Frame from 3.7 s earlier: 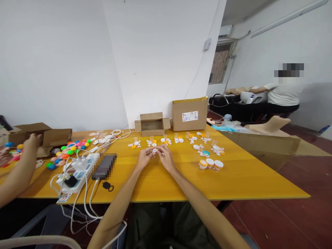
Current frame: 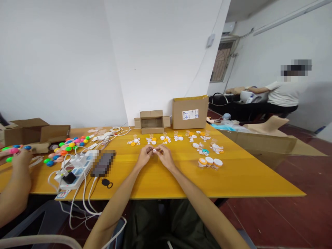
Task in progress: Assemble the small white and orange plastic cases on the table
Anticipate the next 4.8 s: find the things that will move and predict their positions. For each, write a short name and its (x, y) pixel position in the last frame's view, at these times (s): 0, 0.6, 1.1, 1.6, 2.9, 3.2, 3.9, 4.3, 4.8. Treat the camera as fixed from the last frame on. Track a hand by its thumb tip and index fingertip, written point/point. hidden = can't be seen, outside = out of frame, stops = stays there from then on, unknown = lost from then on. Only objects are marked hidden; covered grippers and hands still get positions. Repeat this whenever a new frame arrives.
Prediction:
small white and orange plastic insert: (155, 150) (155, 150) (156, 149) (156, 148) (156, 148) (156, 148) (156, 149) (155, 149) (167, 145)
right hand: (153, 150)/(153, 152) (154, 150)/(154, 150) (154, 148)/(154, 151) (155, 148)/(154, 149) (156, 148)/(153, 150) (155, 148)/(154, 150) (155, 149)/(154, 149) (154, 150)/(153, 149) (164, 144)/(165, 146)

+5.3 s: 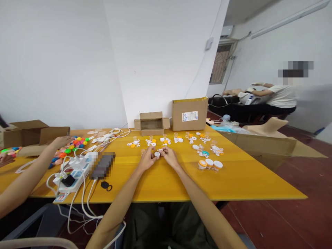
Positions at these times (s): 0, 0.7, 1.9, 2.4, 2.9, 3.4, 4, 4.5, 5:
small white and orange plastic insert: (163, 150) (158, 152) stops
left hand: (157, 158)/(156, 150) (158, 158)/(158, 154) (158, 158)/(157, 158) (159, 158)/(157, 157) (158, 155)/(156, 150) stops
right hand: (158, 150)/(160, 152) (157, 153)/(154, 152) (156, 153)/(153, 155) (156, 153)/(154, 153) (157, 150)/(157, 151) stops

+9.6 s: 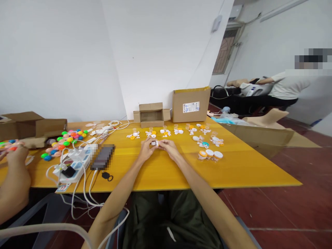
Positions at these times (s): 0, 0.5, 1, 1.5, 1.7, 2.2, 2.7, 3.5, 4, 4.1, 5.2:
round white plastic case base: (154, 143) (155, 141) (163, 140) (159, 143) (158, 143) (158, 143) (157, 143) (153, 143) (154, 145) (154, 144) (157, 142)
clear plastic case cover: hidden hidden (143, 143) (150, 140) (152, 142) (153, 143) (154, 143) (154, 147) (155, 147) (155, 146) (155, 144)
left hand: (158, 146)/(158, 142) (157, 147)/(158, 139) (146, 143)/(145, 143) (153, 140)/(152, 138) (155, 142)/(155, 139) (156, 144)/(155, 141) (156, 145)/(155, 140) (158, 147)/(156, 144) (158, 148)/(156, 144) (158, 148)/(156, 144) (157, 142)/(157, 142)

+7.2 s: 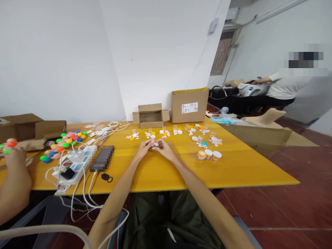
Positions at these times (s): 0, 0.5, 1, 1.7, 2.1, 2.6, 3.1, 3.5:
left hand: (155, 142)/(156, 144) (156, 142)/(156, 145) (156, 142)/(156, 145) (156, 142)/(156, 144) (155, 141)/(156, 143) (155, 141)/(155, 142) (158, 147)/(155, 144) (159, 149)/(156, 145)

